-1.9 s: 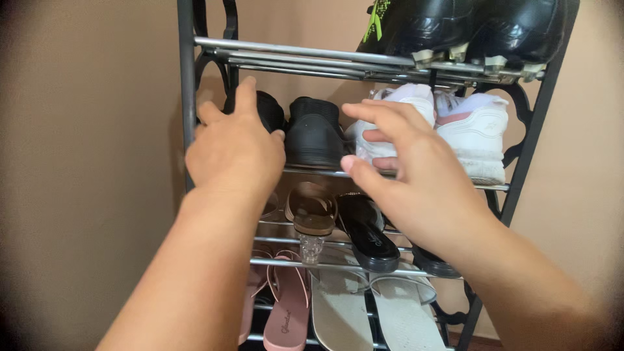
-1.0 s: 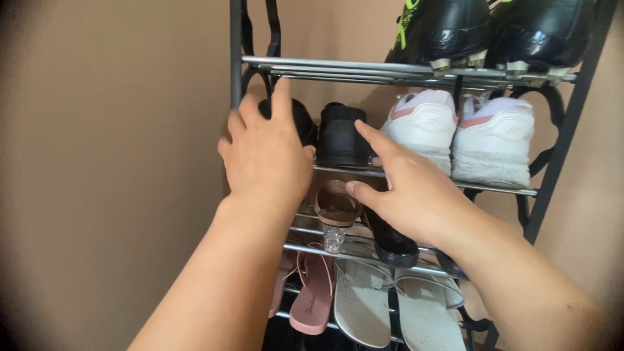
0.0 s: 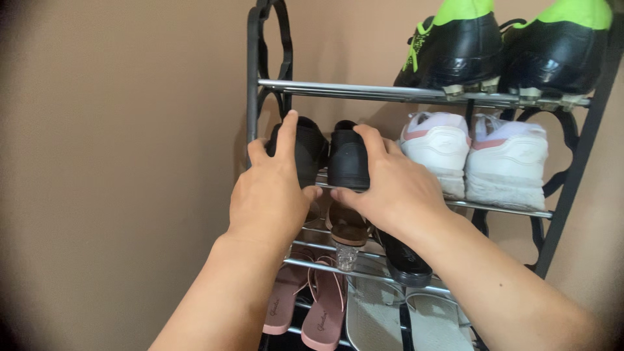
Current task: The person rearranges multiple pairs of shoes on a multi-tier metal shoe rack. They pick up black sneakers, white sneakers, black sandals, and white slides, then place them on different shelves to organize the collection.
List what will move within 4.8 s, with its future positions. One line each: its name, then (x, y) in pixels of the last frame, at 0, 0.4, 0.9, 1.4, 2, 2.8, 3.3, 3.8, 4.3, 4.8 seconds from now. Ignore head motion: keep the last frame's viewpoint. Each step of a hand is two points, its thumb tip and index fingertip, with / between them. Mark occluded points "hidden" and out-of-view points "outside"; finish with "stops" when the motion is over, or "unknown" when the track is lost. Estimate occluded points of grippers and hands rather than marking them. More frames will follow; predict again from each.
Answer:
black sneaker: (302, 148) (296, 152) (241, 107) (160, 69) (330, 51) (342, 57) (342, 57) (333, 44) (336, 18) (302, 23)
black sneaker: (348, 156) (349, 151) (337, 161) (322, 166) (322, 166) (322, 166) (322, 166) (331, 175) (319, 164) (320, 158)
left hand: (314, 196)/(289, 111) (304, 196)/(282, 116) (246, 152)/(194, 79) (146, 134)/(58, 63) (324, 91)/(307, 13) (343, 100)/(307, 29) (312, 180)/(280, 129) (332, 102)/(305, 29) (369, 61)/outside (325, 66)/(318, 21)
right hand: (338, 198)/(362, 129) (340, 189)/(373, 126) (338, 203)/(353, 139) (328, 155)/(352, 84) (325, 97)/(354, 45) (385, 102)/(396, 58) (372, 193)/(391, 139) (332, 196)/(365, 112) (319, 190)/(363, 117) (325, 186)/(367, 138)

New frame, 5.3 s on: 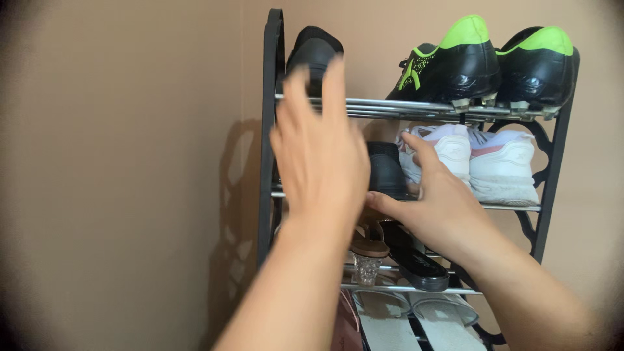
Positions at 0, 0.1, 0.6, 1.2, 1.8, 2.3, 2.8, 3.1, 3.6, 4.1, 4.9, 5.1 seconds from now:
black sneaker: (314, 57) (314, 57) (314, 57) (314, 57) (314, 57) (314, 57) (326, 42) (331, 35) (334, 39) (341, 46) (336, 50) (337, 53)
black sneaker: (384, 171) (377, 169) (380, 164) (467, 168) (406, 47) (381, 67) (395, 71) (390, 62) (390, 59) (388, 61) (384, 62) (384, 65)
left hand: (347, 127)/(332, 62) (356, 173)/(329, 117) (389, 171)/(354, 149) (529, 304)/(494, 232) (425, 38)/(393, 36) (436, 100)/(396, 59) (357, 39)/(333, 9) (345, 74)/(337, 28) (353, 81)/(338, 35) (352, 88)/(337, 38) (349, 90)/(334, 42) (348, 93)/(334, 44)
right hand: (369, 203)/(411, 135) (370, 201)/(410, 139) (377, 194)/(407, 134) (504, 275)/(602, 209) (407, 79)/(434, 20) (375, 125)/(410, 54) (396, 91)/(435, 28) (374, 87)/(413, 27) (365, 85)/(413, 32) (363, 85)/(410, 36) (363, 86)/(414, 34) (364, 87)/(415, 36)

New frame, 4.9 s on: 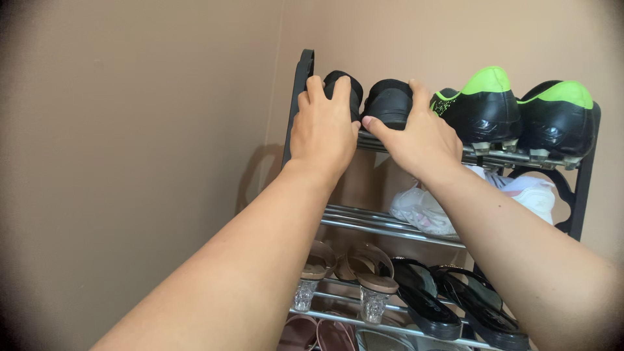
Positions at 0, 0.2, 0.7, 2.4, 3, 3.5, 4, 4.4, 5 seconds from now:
black sneaker: (341, 93) (342, 95) (343, 99) (366, 101) stops
left hand: (354, 127)/(343, 85) (354, 130)/(343, 86) (353, 130)/(344, 81) (473, 130)/(456, 75) (467, 142)/(448, 74) (467, 139)/(449, 79) (474, 138)/(456, 67) (476, 141)/(473, 68) (469, 151)/(456, 86)
right hand: (368, 125)/(420, 81) (368, 126)/(422, 83) (373, 118)/(431, 63) (516, 153)/(545, 91) (513, 157)/(551, 84) (516, 149)/(542, 96) (519, 157)/(564, 89) (520, 153)/(568, 87) (594, 161)/(614, 111)

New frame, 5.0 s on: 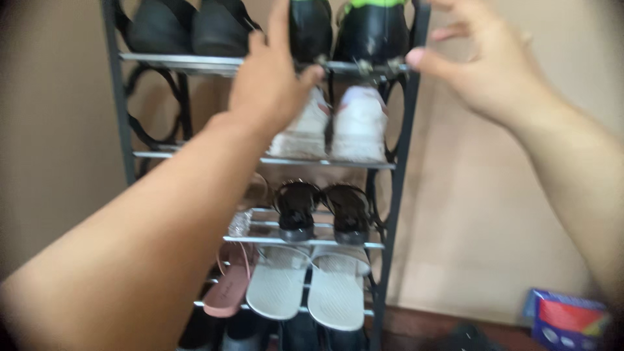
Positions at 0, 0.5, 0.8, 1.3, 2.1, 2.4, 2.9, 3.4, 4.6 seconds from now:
black slide sandal: hidden outside outside outside (451, 349) outside outside outside outside
left hand: (316, 72)/outside (321, 277)/(276, 239) (342, 308)/(295, 261) outside/(390, 337) (426, 313)/(430, 318) (427, 336)/(431, 345) outside outside outside
right hand: (414, 64)/(430, 3) (413, 294)/(406, 266) outside/(391, 324) outside outside outside/(492, 348) outside outside outside

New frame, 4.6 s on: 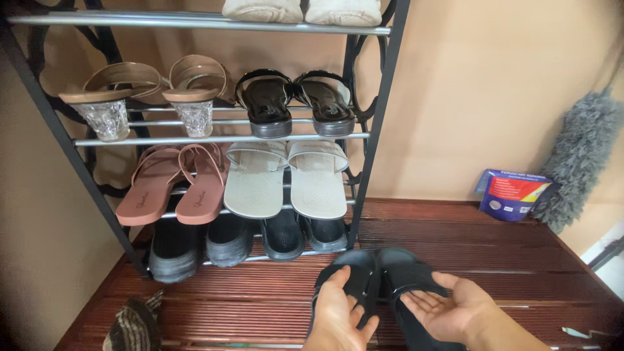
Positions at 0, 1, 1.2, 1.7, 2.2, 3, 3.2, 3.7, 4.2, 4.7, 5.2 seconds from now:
black slide sandal: (349, 288) (357, 301) (357, 301) (357, 301) (357, 301) (357, 301) (357, 301) (357, 301) (357, 301) (357, 301) (336, 301)
black slide sandal: (414, 292) (404, 279) stops
white hotel slide: (255, 179) (263, 166) (260, 162) (271, 222) (348, 271) (485, 235) (458, 248) (482, 252) (479, 248) stops
white hotel slide: (318, 179) (324, 163) (323, 161) (340, 216) (237, 227) (463, 199) (476, 232) (460, 216) (471, 217) stops
left hand: (343, 268)/(342, 285) (248, 180)/(261, 187) (256, 175)/(263, 179) (306, 291)/(306, 282) (382, 337)/(374, 330) (418, 249)/(417, 254) (404, 266)/(409, 272) (449, 261)/(430, 254) (337, 214)/(347, 207) (319, 274)/(310, 268) (306, 300)/(294, 309)
right hand: (435, 274)/(413, 292) (338, 182)/(329, 189) (336, 182)/(329, 184) (377, 265)/(373, 262) (379, 241)/(365, 243) (486, 253)/(481, 249) (487, 269)/(484, 267) (481, 237)/(481, 235) (371, 211)/(347, 200) (346, 260)/(340, 249) (397, 301)/(392, 277)

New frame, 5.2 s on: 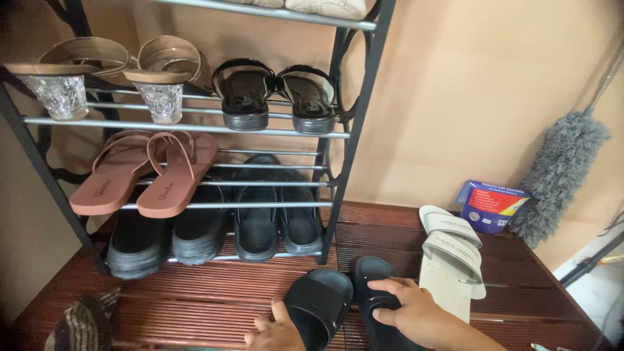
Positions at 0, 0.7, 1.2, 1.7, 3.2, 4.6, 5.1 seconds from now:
black slide sandal: (314, 310) (288, 295) (276, 198) (270, 184) (241, 170) stops
black slide sandal: (380, 302) (380, 302) (380, 302) (380, 302) (380, 302) (380, 302) (394, 307)
left hand: (283, 308)/(269, 316) (283, 325)/(251, 315) (254, 180)/(249, 205) (251, 198)/(255, 217) (247, 202)/(234, 192) (376, 290)/(351, 253) (377, 284)/(338, 282)
right hand: (377, 314)/(373, 288) (326, 276)/(327, 281) (288, 221)/(299, 204) (282, 198)/(293, 190) (258, 190)/(262, 184) (416, 285)/(417, 267) (387, 287)/(391, 275)

